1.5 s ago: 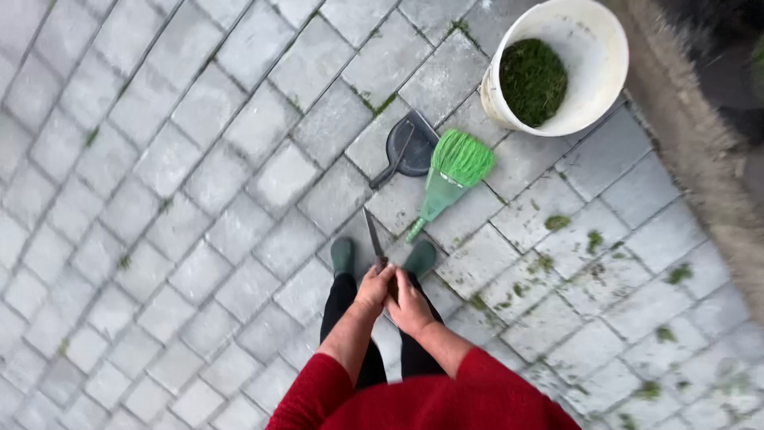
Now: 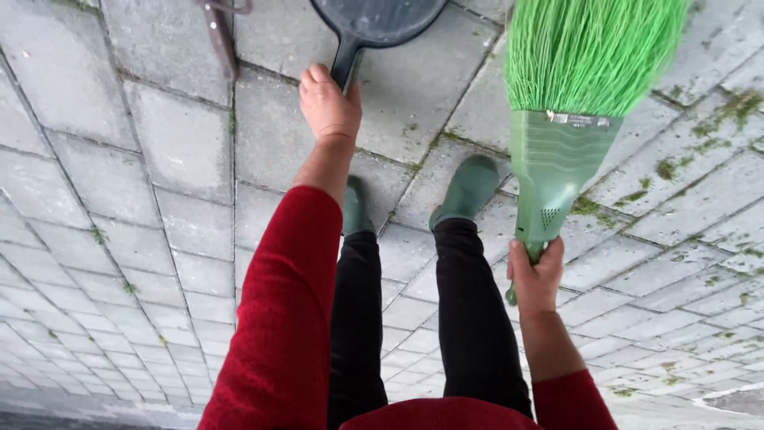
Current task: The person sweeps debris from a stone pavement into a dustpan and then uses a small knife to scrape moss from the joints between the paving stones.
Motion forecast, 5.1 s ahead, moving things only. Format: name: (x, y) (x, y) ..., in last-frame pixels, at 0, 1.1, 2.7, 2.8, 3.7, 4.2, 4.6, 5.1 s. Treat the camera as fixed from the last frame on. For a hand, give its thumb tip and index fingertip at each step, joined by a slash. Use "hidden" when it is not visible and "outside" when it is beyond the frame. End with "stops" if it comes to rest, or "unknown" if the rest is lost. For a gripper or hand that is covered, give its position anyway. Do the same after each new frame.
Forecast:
green hand broom: (563, 125) (526, 222) outside outside (529, 286) (581, 320) (657, 340) (654, 332)
dark gray dustpan: (370, 14) outside (693, 347) (651, 347) (531, 267) (528, 293) (527, 302) (510, 300)
left hand: (356, 83)/(326, 78) (327, 112)/(304, 96) (541, 425)/outside (527, 416)/outside (470, 405)/(458, 429) (476, 400)/(466, 403) (487, 411)/(480, 409) (480, 406)/(471, 398)
right hand: (514, 243)/(532, 236) (522, 284)/(521, 256) outside (711, 269)/(709, 237) (500, 298)/(488, 282) (545, 338)/(546, 310) (595, 370)/(600, 335) (589, 365)/(597, 332)

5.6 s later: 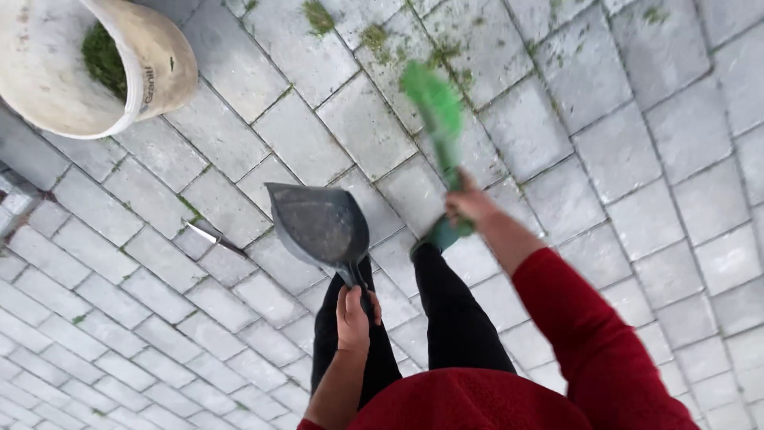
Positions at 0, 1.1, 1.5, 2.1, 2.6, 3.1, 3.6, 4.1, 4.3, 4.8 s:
green hand broom: (443, 134) (406, 23) (311, 9) outside outside outside outside outside outside outside
dark gray dustpan: (323, 227) (272, 125) (249, 117) (222, 125) (246, 109) (321, 73) (333, 29) (325, 22) outside outside
left hand: (358, 287)/(373, 305) (293, 187)/(305, 202) (274, 180)/(283, 191) (253, 174)/(270, 189) (281, 167)/(289, 177) (360, 135)/(367, 143) (374, 98)/(381, 109) (356, 99)/(364, 109) (349, 67)/(362, 87) outside
right hand: (447, 203)/(460, 175) (409, 81)/(427, 58) (327, 58)/(330, 51) outside outside outside outside outside outside (497, 23)/(518, 9)

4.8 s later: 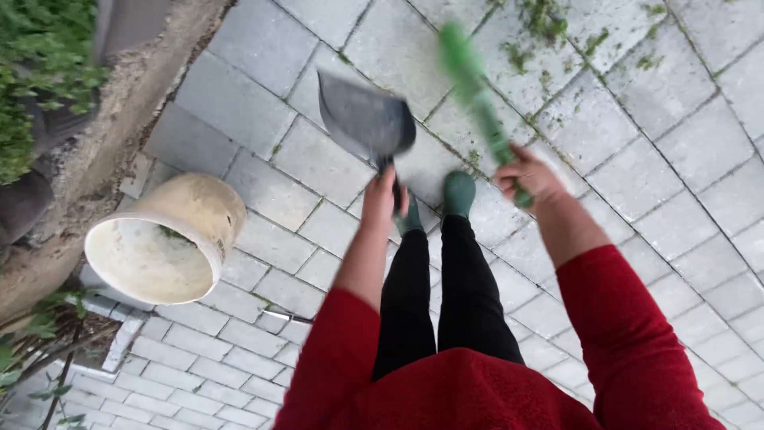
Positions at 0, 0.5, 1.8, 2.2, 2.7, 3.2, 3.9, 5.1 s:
green hand broom: (480, 105) (504, 133) (590, 144) (646, 114) (592, 186) (537, 269) (608, 178) (748, 3)
dark gray dustpan: (368, 119) (399, 61) (487, 84) (560, 56) (625, 31) outside (664, 38) outside
left hand: (394, 166)/(400, 191) (416, 114)/(417, 134) (492, 131)/(500, 150) (555, 112)/(556, 134) (606, 82)/(598, 106) (650, 46)/(637, 72) (627, 84)/(614, 105) outside/(624, 19)
right hand: (494, 174)/(509, 143) (525, 203)/(531, 176) (620, 191)/(612, 168) (649, 201)/(649, 176) (569, 214)/(562, 214) (520, 275)/(513, 275) (587, 224)/(572, 222) (695, 91)/(684, 92)

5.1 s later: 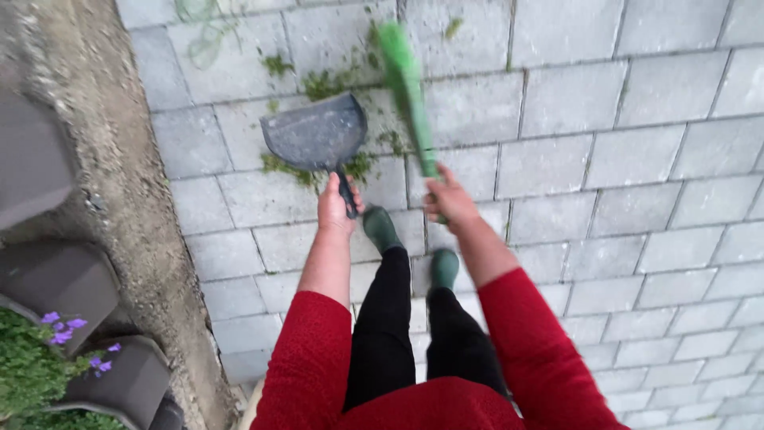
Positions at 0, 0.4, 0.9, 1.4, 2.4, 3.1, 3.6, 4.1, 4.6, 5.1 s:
green hand broom: (412, 102) (429, 58) (554, 18) outside outside outside outside outside outside outside
dark gray dustpan: (318, 135) (334, 106) (390, 84) outside outside outside outside outside outside outside
left hand: (335, 172)/(351, 177) (352, 148)/(367, 154) (407, 120)/(422, 126) (456, 37)/(471, 49) outside outside outside outside outside outside
right hand: (430, 178)/(439, 165) (445, 130)/(450, 117) (540, 79)/(537, 80) (617, 58)/(619, 58) outside outside outside outside outside outside

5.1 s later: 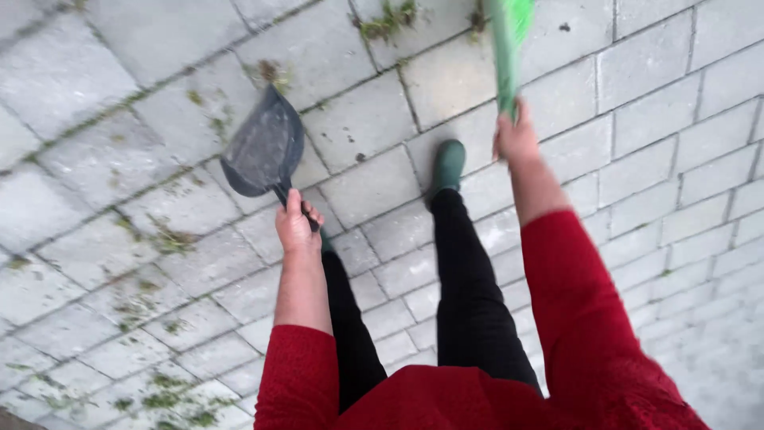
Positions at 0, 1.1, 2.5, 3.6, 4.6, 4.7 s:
green hand broom: (507, 48) (552, 48) (293, 84) (304, 135) (299, 137) (263, 169)
dark gray dustpan: (265, 147) (335, 112) (240, 204) (213, 254) (219, 252) (221, 255)
left hand: (296, 189)/(301, 200) (363, 161)/(366, 169) (279, 226)/(289, 237) (248, 263)/(262, 268) (256, 260)/(268, 261) (255, 261)/(266, 262)
right hand: (503, 120)/(515, 99) (545, 120)/(555, 105) (328, 159)/(334, 135) (317, 192)/(330, 178) (330, 189)/(335, 193) (297, 216)/(302, 219)

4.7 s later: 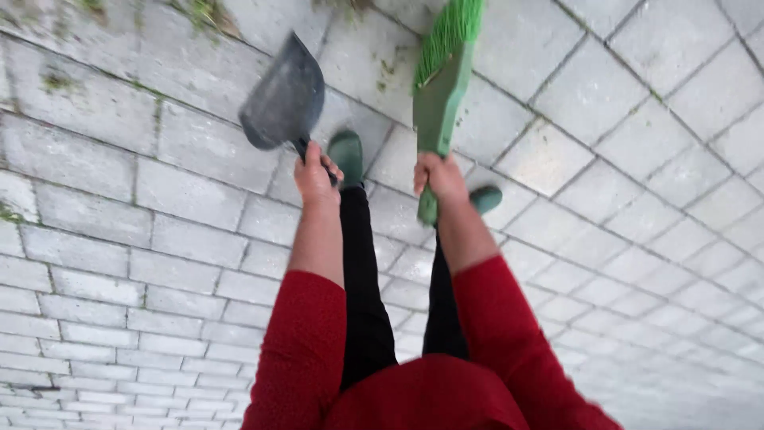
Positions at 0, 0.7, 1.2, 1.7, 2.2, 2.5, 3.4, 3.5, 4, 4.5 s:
green hand broom: (443, 93) outside outside outside outside outside outside outside outside outside
dark gray dustpan: (284, 98) (160, 83) (134, 63) outside outside outside (109, 45) (98, 62) (70, 124) (48, 147)
left hand: (313, 140)/(319, 150) (216, 124)/(227, 138) (195, 111)/(211, 126) (269, 43)/(281, 57) outside outside (171, 82)/(191, 94) (161, 94)/(181, 105) (126, 140)/(143, 146) (103, 160)/(119, 167)
right hand: (420, 155)/(421, 162) (276, 73)/(276, 86) (311, 44)/(336, 26) outside outside outside (196, 8)/outside (247, 23)/outside (90, 65)/(104, 65) (56, 100)/(58, 104)

